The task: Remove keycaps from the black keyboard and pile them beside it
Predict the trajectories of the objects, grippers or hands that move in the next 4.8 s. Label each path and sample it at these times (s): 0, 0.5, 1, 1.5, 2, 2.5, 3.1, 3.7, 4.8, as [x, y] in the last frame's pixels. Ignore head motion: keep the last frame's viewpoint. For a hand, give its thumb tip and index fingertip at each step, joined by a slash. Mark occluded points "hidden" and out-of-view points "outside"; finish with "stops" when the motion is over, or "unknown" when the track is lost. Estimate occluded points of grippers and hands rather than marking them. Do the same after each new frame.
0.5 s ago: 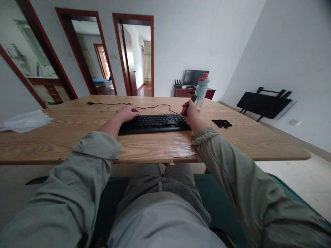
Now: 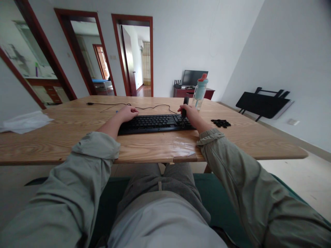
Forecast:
black keycap puller tool: [191, 105] [192, 106] [193, 106] [192, 107] [192, 108] [196, 110] [195, 107] [191, 104] [183, 102]

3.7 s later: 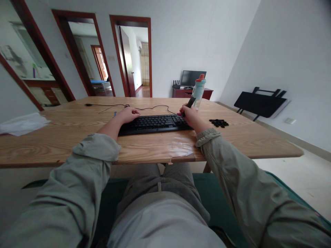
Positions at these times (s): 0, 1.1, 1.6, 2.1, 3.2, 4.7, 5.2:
black keycap puller tool: [189, 105] [181, 103] [173, 107] hidden [195, 111] stops
right hand: [181, 110]/[184, 108] [172, 105]/[178, 109] [170, 110]/[174, 113] unknown

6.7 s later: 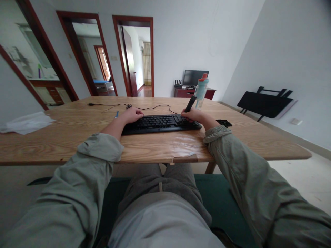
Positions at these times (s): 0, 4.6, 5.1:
black keycap puller tool: [189, 106] hidden [254, 108]
left hand: [143, 116]/[143, 118] [148, 110]/[148, 111] [148, 111]/[148, 112]

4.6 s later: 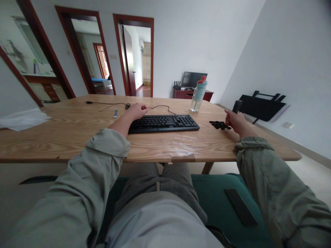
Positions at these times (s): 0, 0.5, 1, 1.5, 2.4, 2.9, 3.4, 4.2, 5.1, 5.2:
black keycap puller tool: hidden [250, 111] [245, 111] [239, 114] [236, 114] [247, 115] [221, 108] [195, 112] stops
small black keycap: hidden [226, 131] [232, 136] [230, 133] hidden hidden hidden hidden hidden hidden
left hand: [147, 110]/[147, 111] [147, 111]/[147, 112] [147, 111]/[148, 112] [147, 111]/[147, 113] [147, 112]/[148, 114] [147, 112]/[147, 113] [153, 115]/[151, 116] [156, 119]/[153, 120] [160, 116]/[159, 117] [169, 119]/[169, 119]

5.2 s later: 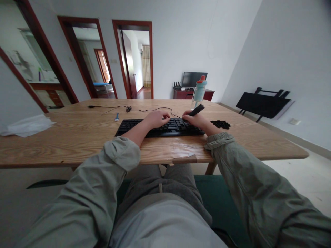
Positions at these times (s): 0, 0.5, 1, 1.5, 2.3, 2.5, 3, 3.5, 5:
black keycap puller tool: [195, 112] [194, 112] [193, 112] [192, 110] [193, 113] [192, 113] [192, 115] [193, 115] [190, 127]
left hand: [169, 120]/[169, 120] [178, 124]/[180, 126] [178, 125]/[179, 126] [178, 123]/[179, 124] [177, 124]/[178, 126] stops
right hand: [183, 118]/[184, 119] [182, 116]/[183, 118] [180, 116]/[182, 118] [179, 112]/[182, 116] [182, 116]/[183, 116] [182, 115]/[183, 116] [181, 117]/[183, 117] [182, 118]/[183, 118] [181, 127]/[183, 127]

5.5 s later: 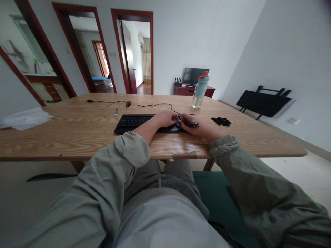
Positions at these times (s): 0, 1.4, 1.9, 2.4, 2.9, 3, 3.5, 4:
black keycap puller tool: [190, 124] [187, 106] [186, 105] [185, 105] [185, 105] stops
right hand: [181, 124]/[183, 123] [180, 114]/[182, 115] [178, 115]/[180, 115] [175, 117]/[180, 116] [176, 116]/[180, 115] [175, 116]/[180, 115] [175, 117]/[180, 115] [176, 117]/[177, 117]

